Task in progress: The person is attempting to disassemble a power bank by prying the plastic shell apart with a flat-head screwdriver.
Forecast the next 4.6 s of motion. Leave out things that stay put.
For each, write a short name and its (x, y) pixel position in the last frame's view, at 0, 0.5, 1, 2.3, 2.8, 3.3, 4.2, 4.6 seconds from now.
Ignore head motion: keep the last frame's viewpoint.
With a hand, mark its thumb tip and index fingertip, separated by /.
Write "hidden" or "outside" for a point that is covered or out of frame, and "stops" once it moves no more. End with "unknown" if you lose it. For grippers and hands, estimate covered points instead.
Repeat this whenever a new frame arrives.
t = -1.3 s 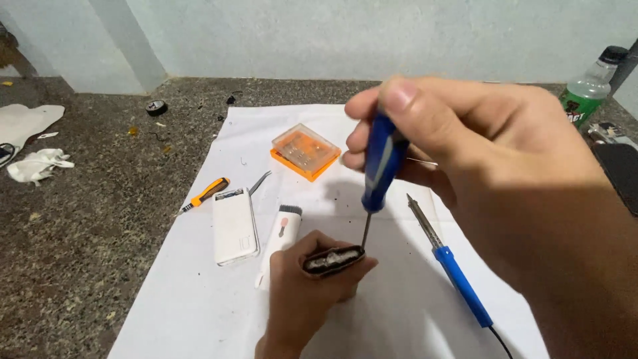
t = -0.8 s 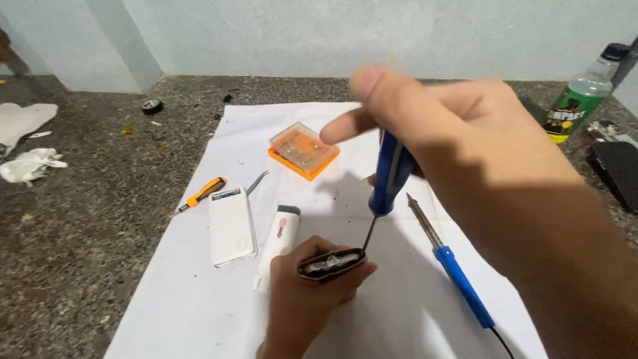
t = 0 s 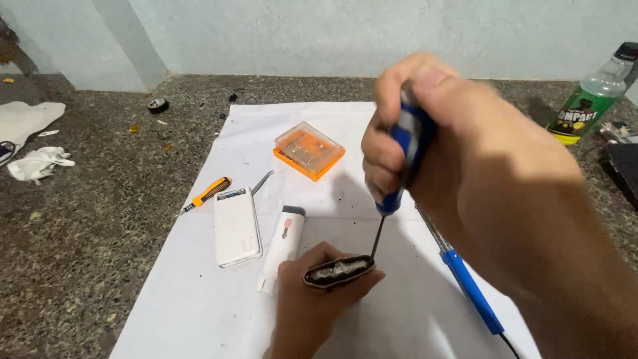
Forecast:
blue-handled screwdriver: (401, 168) (386, 171) (407, 177) (401, 175) (394, 171) (388, 177) (386, 173) (382, 174)
left hand: (380, 274)/(351, 273) (377, 267)/(350, 271) (376, 266)/(342, 276) (375, 269)/(339, 280) (376, 268)/(341, 280) (376, 269)/(344, 278) (374, 268)/(337, 279) (374, 268)/(339, 280)
right hand: (420, 61)/(388, 118) (403, 80)/(360, 130) (389, 70)/(367, 135) (436, 75)/(386, 136) (400, 76)/(354, 105) (381, 83)/(354, 107) (411, 94)/(363, 127) (378, 93)/(349, 100)

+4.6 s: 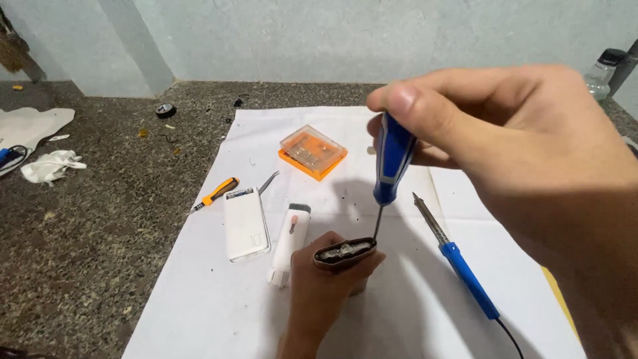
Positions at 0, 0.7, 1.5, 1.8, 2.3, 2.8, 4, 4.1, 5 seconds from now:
blue-handled screwdriver: (393, 164) (401, 164) (411, 166) (408, 165) (409, 166) (499, 163) (453, 184) (471, 202) (435, 177)
right hand: (390, 95)/(364, 102) (398, 97)/(373, 114) (437, 91)/(395, 149) (419, 92)/(386, 95) (407, 86)/(371, 101) (521, 112)/(502, 124) (395, 181)/(418, 200) (465, 103)/(483, 151) (480, 82)/(489, 120)

